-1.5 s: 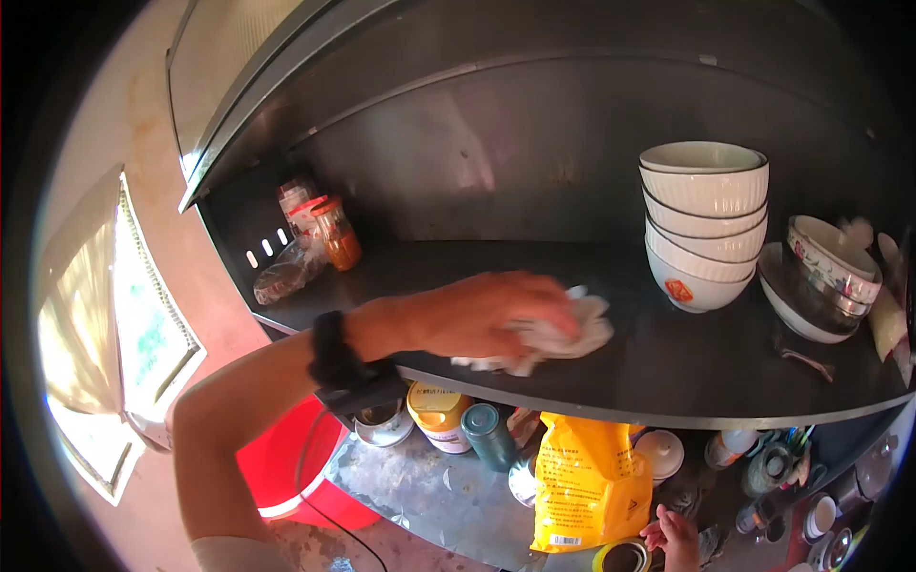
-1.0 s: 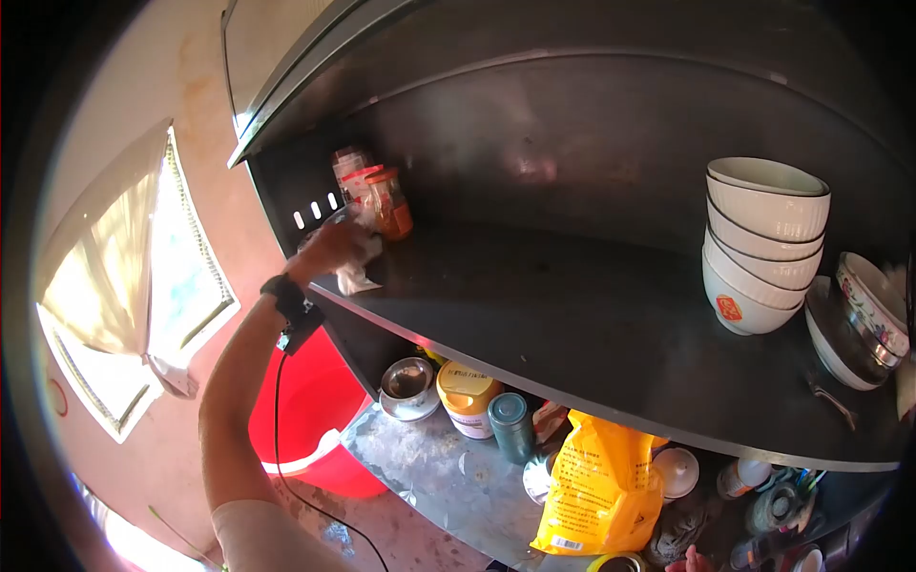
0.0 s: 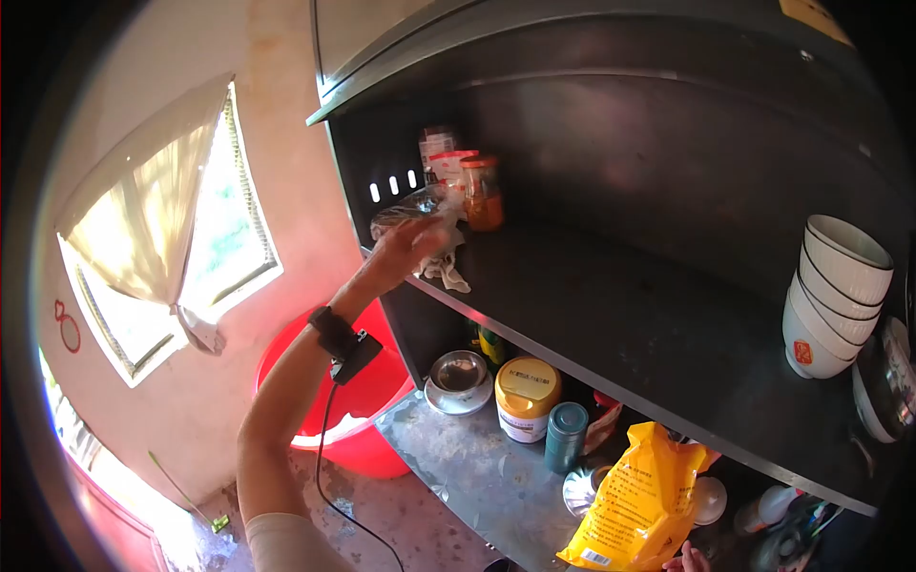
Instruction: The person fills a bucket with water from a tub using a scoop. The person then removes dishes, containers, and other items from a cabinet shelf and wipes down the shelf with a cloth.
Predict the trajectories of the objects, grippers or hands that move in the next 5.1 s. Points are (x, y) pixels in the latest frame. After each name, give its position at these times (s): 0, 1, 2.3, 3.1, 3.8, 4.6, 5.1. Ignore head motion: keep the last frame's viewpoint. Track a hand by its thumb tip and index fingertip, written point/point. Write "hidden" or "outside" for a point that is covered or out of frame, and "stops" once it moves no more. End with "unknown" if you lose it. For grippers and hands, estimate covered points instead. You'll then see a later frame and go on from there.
white wiping cloth: (442, 252) (652, 274) (588, 263) (698, 281) (513, 260) (574, 242) (442, 234)
left hand: (435, 241)/(436, 215) (661, 284)/(661, 265) (602, 272)/(608, 256) (701, 292)/(721, 277) (531, 262)/(539, 236) (581, 246)/(597, 232) (451, 222)/(456, 211)
right hand: (697, 550)/(682, 558) (714, 571)/(709, 564) (719, 564)/(708, 560) outside/(707, 571) outside outside outside

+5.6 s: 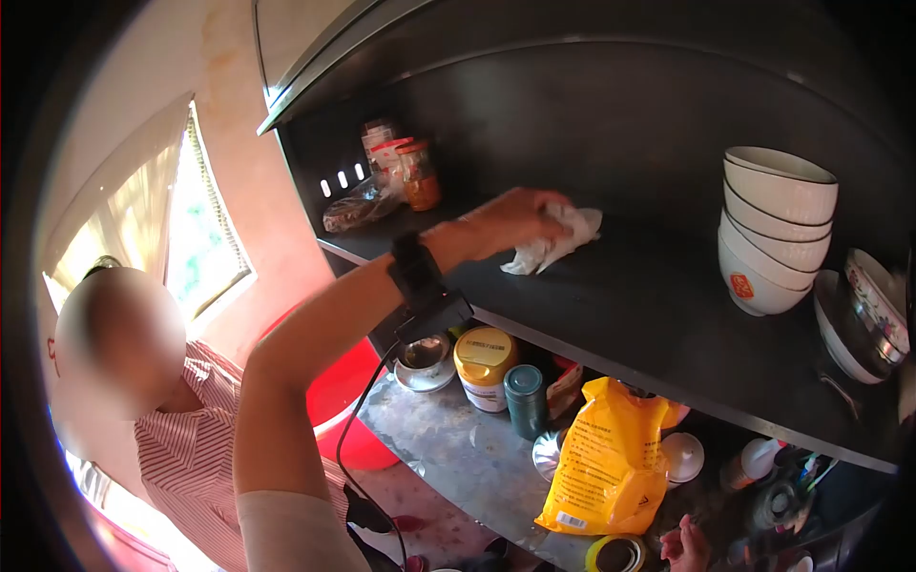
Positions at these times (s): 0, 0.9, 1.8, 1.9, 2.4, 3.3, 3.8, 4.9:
white wiping cloth: (558, 236) (681, 318) (618, 239) (618, 239) (618, 239) (495, 167) (522, 244) (590, 245)
left hand: (558, 237)/(561, 219) (662, 327)/(676, 288) (663, 152)/(651, 146) (643, 179)/(643, 156) (515, 153)/(556, 164) (494, 173)/(511, 143) (519, 247)/(523, 223) (589, 242)/(604, 222)
right hand: (697, 524)/(681, 533) (706, 541)/(701, 535) (810, 551)/(796, 553) unknown

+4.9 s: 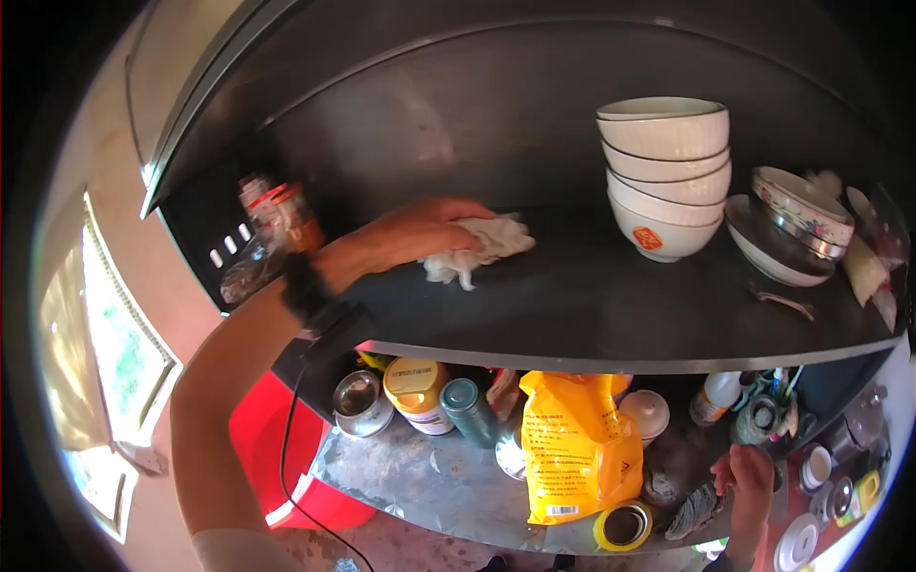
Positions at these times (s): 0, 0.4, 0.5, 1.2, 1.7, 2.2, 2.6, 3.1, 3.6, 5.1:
white wiping cloth: (479, 245) (549, 257) (613, 286) (377, 249) (593, 296) (379, 254) (544, 281) (475, 245) hidden (342, 262)
left hand: (474, 243)/(487, 217) (528, 268)/(567, 234) (567, 288)/(631, 260) (383, 243)/(386, 220) (565, 305)/(597, 281) (388, 251)/(390, 226) (526, 290)/(549, 261) (470, 253)/(488, 230) (481, 229)/(489, 210) (342, 267)/(340, 248)
right hand: (739, 447)/(729, 455) (735, 456)/(724, 464) (737, 459)/(727, 468) (758, 482)/(748, 488) (746, 477)/(735, 486) (760, 477)/(751, 481) (740, 462)/(731, 472) (741, 467)/(732, 478) (753, 519)/(741, 515) (737, 519)/(723, 525)

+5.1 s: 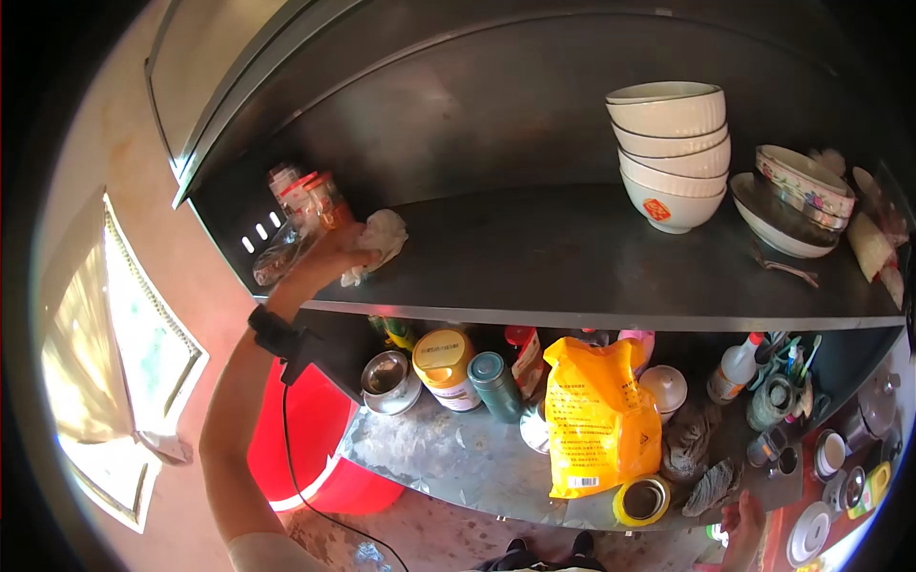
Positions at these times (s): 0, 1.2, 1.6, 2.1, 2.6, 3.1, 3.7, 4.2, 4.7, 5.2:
white wiping cloth: (375, 240) (480, 196) (570, 223) (438, 230) hidden hidden hidden hidden hidden (458, 267)
left hand: (377, 243)/(373, 227) (493, 197)/(489, 175) (553, 231)/(572, 210) (431, 229)/(442, 197) (460, 294)/(477, 243) (526, 526)/(556, 503) outside outside outside outside/(515, 571)
right hand: (751, 492)/(737, 499) (759, 483)/(749, 487) (754, 474)/(745, 478) (705, 527)/(700, 529) outside outside outside outside outside outside

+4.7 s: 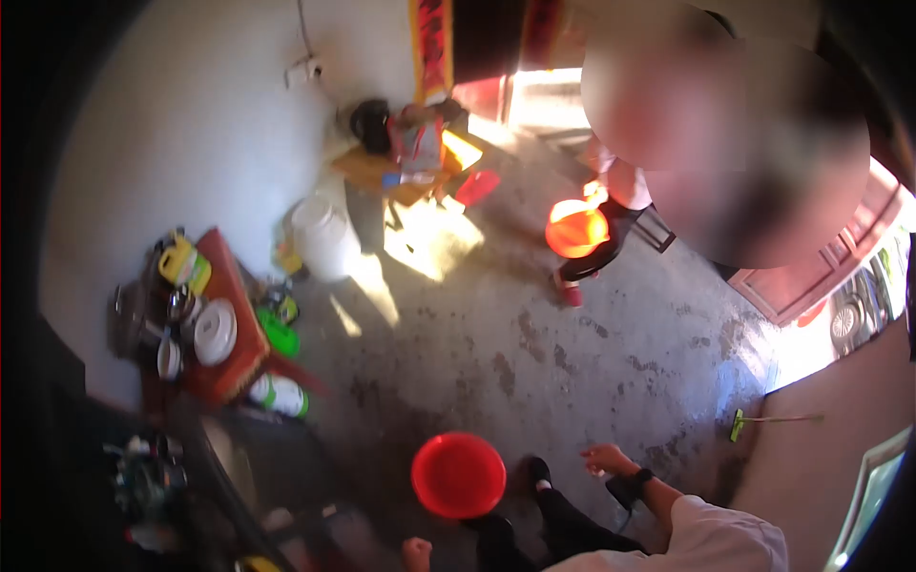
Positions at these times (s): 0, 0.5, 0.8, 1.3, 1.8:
left hand: (428, 541)/(426, 545) (478, 546)/(443, 564) (514, 528)/(471, 545) (494, 535)/(458, 549) (436, 526)/(441, 533)
right hand: (586, 458)/(581, 454) (661, 427)/(660, 429) (659, 400)/(658, 402) (645, 406)/(641, 407) (624, 421)/(623, 422)

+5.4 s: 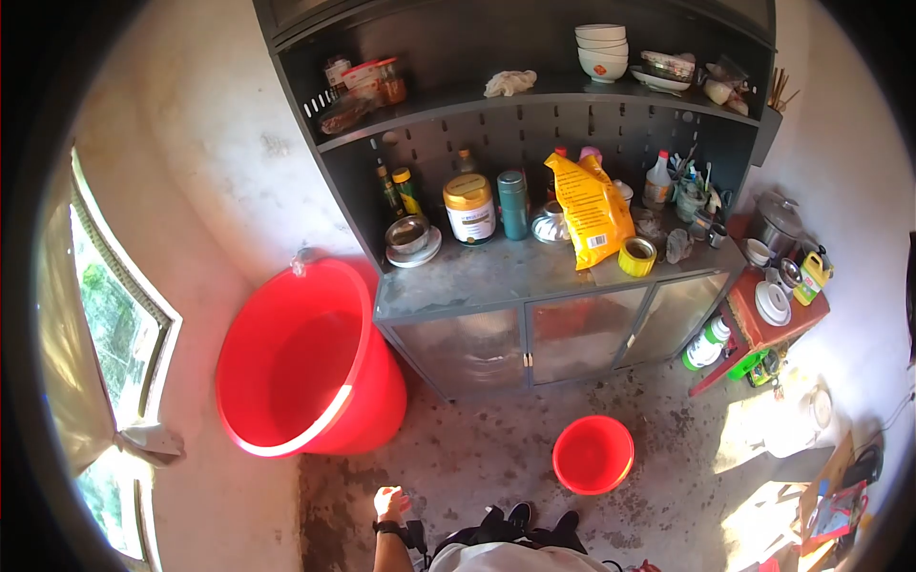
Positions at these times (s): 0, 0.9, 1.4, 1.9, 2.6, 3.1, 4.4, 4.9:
left hand: (400, 485)/(397, 486) (452, 488)/(452, 493) unknown

